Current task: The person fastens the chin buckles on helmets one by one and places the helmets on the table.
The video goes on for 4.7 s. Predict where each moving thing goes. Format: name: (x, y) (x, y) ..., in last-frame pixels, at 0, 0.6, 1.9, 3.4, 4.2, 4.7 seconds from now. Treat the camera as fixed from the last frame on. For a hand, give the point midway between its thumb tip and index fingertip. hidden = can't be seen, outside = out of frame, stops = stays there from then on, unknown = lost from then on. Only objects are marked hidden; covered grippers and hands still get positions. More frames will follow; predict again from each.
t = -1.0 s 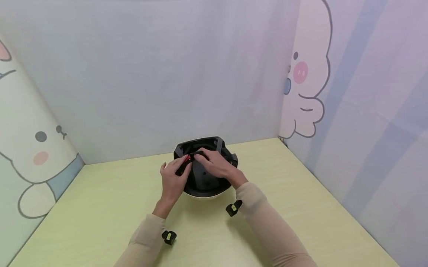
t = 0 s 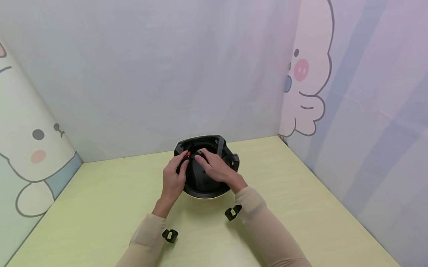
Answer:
right hand: (193, 157) (195, 157) (195, 158) (195, 157) (197, 155) (203, 150)

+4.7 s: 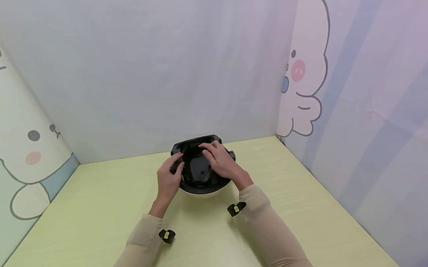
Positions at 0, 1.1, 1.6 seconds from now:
left hand: (181, 159) (173, 158) (175, 160)
right hand: (201, 150) (217, 150) (221, 152)

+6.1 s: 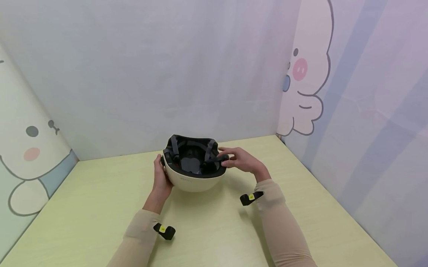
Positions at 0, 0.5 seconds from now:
right hand: (220, 163) (217, 174)

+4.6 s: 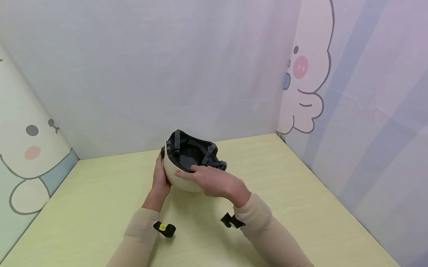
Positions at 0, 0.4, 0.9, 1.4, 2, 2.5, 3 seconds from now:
left hand: (165, 152) (166, 152) (166, 151) (166, 153) (164, 153) (167, 157) (170, 160)
right hand: (190, 181) (188, 179) (189, 177) (194, 172) (196, 169) (198, 166) (199, 167)

